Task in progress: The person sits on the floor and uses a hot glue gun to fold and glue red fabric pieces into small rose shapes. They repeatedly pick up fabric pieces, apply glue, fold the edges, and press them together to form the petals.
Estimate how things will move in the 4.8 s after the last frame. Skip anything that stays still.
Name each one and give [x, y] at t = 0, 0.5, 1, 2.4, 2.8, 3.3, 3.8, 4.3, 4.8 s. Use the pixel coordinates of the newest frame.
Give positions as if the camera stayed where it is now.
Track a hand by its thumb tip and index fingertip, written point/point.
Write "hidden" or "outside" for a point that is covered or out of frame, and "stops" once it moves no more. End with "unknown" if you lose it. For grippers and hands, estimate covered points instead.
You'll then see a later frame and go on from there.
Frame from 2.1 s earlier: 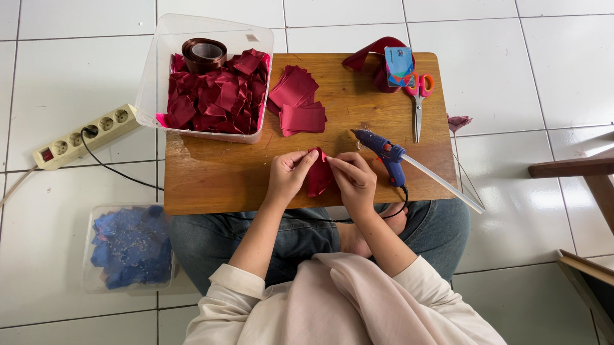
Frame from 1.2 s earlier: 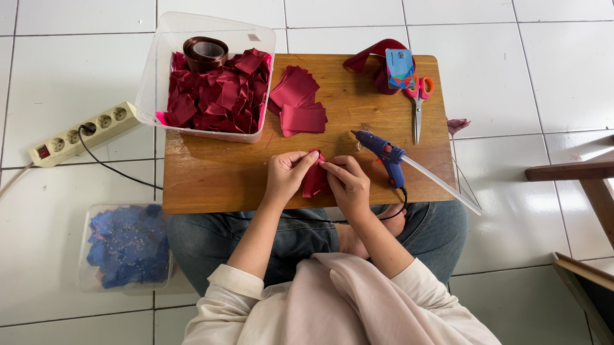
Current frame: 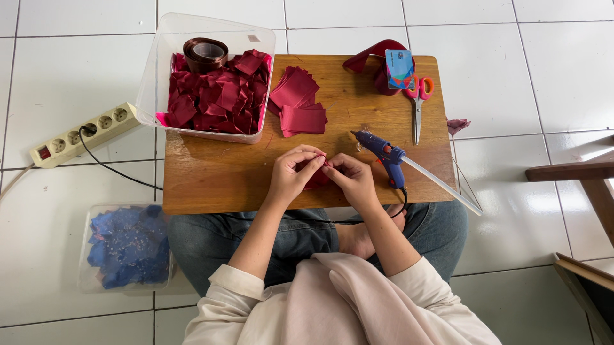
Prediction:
red satin fabric piece: [318, 176] [320, 178] [321, 178] [333, 155] [333, 159] [325, 169] [328, 155] stops
left hand: [326, 158]/[326, 161] [329, 159]/[328, 163] [327, 160]/[327, 165] [327, 161]/[308, 138] [321, 164]/[307, 132] [320, 165]/[306, 129] [325, 158]/[320, 150] stops
right hand: [321, 168]/[326, 172] [324, 169]/[329, 176] [325, 169]/[330, 176] [347, 157]/[348, 157] [351, 156]/[346, 161] [329, 169]/[332, 160] [343, 161]/[346, 157] [384, 169]/[408, 177] [370, 166]/[379, 163]

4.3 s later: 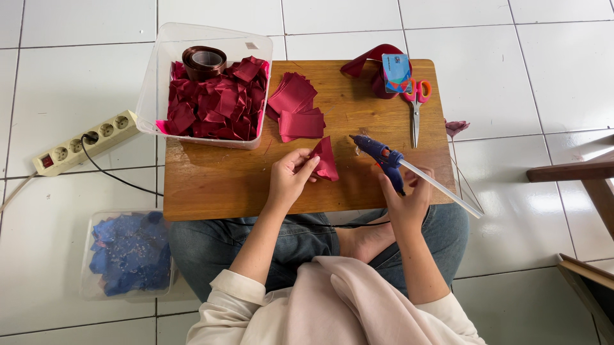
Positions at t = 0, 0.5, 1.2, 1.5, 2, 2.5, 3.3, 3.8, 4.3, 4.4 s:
blue hot glue gun: [380, 154] [380, 155] [367, 167] [367, 167] [366, 167] [368, 167] [372, 166] [369, 173] [364, 179] [365, 179]
right hand: [382, 173]/[406, 180] [368, 170]/[377, 166] [354, 171]/[370, 185] [356, 172]/[370, 187] [356, 172]/[370, 187] [361, 171]/[376, 190] [365, 171]/[380, 190] [363, 180]/[379, 199] [362, 187]/[381, 205] [362, 187]/[381, 206]

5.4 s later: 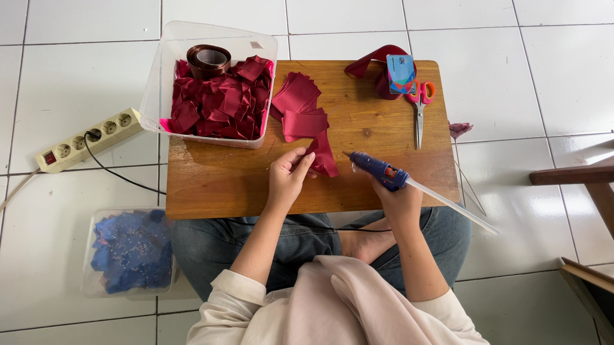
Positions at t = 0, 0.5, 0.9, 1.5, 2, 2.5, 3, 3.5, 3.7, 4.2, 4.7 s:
red satin fabric piece: [322, 155] [323, 156] [324, 156] [333, 145] [328, 146] [325, 146] [323, 146] [320, 144] stops
blue hot glue gun: [378, 170] [381, 146] stops
left hand: [312, 156]/[314, 152] [313, 156]/[315, 152] [315, 157]/[317, 151] [324, 169]/[317, 138] [325, 167]/[335, 164] [323, 166]/[327, 163] [327, 167]/[325, 164] [320, 164]/[314, 161] [317, 161]/[310, 158] [316, 156]/[290, 148] [317, 156]/[290, 148]
right hand: [368, 176]/[386, 190] [363, 155]/[387, 146] [366, 177]/[381, 183] [341, 167]/[359, 151] [334, 168]/[351, 156] [333, 170]/[345, 158] [332, 167]/[338, 165] [326, 161]/[333, 162] [323, 160]/[333, 160] [319, 160]/[334, 149] [321, 159]/[337, 146]

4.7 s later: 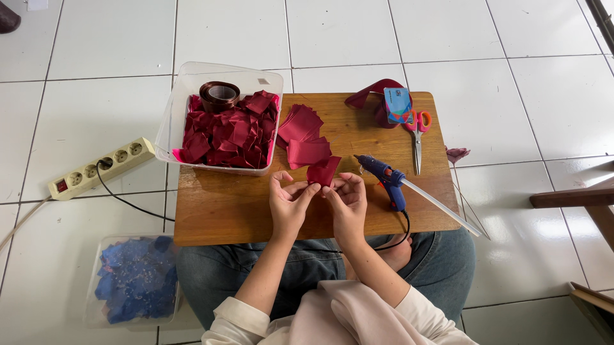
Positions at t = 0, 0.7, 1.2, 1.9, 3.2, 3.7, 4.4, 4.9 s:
red satin fabric piece: [323, 172] [333, 210] [337, 175] [336, 176] [339, 182] [339, 185] [339, 188] [342, 184]
left hand: [321, 184]/[295, 177] [319, 201]/[305, 158] [326, 198]/[318, 164] [333, 194]/[332, 192] [333, 196]/[317, 174] [334, 198]/[307, 165] [334, 201]/[310, 160] [334, 204]/[318, 163]
right hand: [325, 187]/[340, 174] [378, 183]/[328, 195] [382, 186]/[348, 167] [340, 191]/[342, 186] [338, 194]/[350, 196] [335, 199]/[356, 178] [339, 198]/[358, 174] [343, 195]/[361, 172]

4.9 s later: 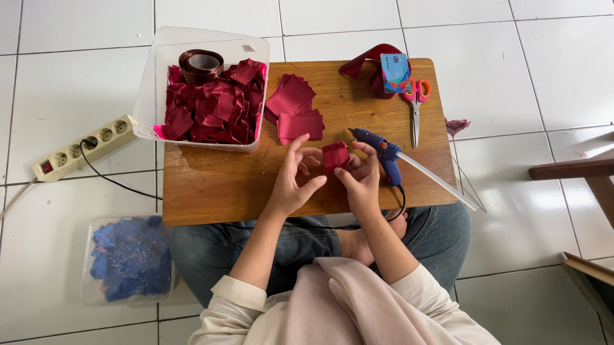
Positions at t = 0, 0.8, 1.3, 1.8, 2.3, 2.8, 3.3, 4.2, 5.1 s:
red satin fabric piece: [335, 157] [328, 165] [327, 165] [324, 162] [326, 165] [303, 151] hidden hidden hidden
red satin fabric piece: [300, 127] [300, 127] [300, 127] [300, 127] [300, 127] [300, 127] [300, 127] [302, 121] [326, 153]
left hand: [326, 179]/[308, 136] [319, 164]/[319, 167] [315, 163]/[313, 166] [313, 161]/[312, 165] [316, 163]/[316, 169] [288, 156]/[285, 154] [196, 95]/[162, 81] [313, 139]/[312, 134] [319, 168]/[324, 167]
right hand: [335, 169]/[355, 145] [338, 168]/[352, 147] [345, 164]/[348, 149] [336, 164]/[335, 164] [336, 165]/[335, 168] [349, 158]/[333, 156] [347, 158]/[332, 158] [330, 162]/[338, 164] [346, 156]/[333, 162]

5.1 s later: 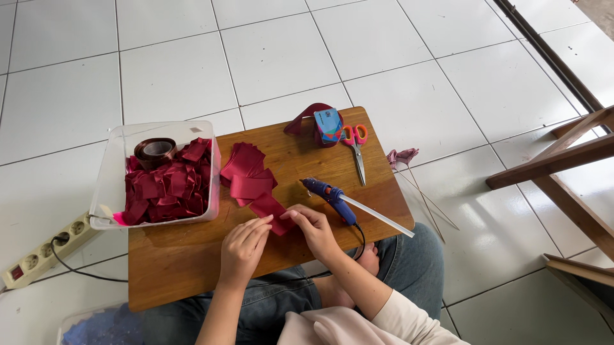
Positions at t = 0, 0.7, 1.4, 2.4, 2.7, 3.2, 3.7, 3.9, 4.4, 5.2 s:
blue hot glue gun: [325, 194] [325, 194] [318, 199] [327, 204] [326, 207] [325, 207] [323, 207] [329, 208] [322, 223] [320, 223]
red satin fabric piece: [272, 213] [268, 214] [260, 225] [270, 223] [272, 225] [272, 226] [271, 226] [267, 219] [259, 216] [258, 216]
left hand: [268, 228]/[271, 226] [261, 213]/[257, 213] [253, 218]/[255, 218] [264, 218]/[265, 215] [265, 219]/[267, 216] [265, 219]/[266, 216] [264, 219]/[265, 217] [256, 215]/[258, 214] [246, 214]/[248, 213] [245, 214]/[248, 212]
right hand: [291, 211]/[281, 219] [291, 234]/[290, 231] [309, 219]/[326, 208] [317, 214]/[330, 224] [316, 214]/[333, 227] [318, 215]/[336, 228] [317, 216]/[336, 230] [318, 218]/[334, 230] [316, 230]/[331, 241] [317, 235]/[331, 238]

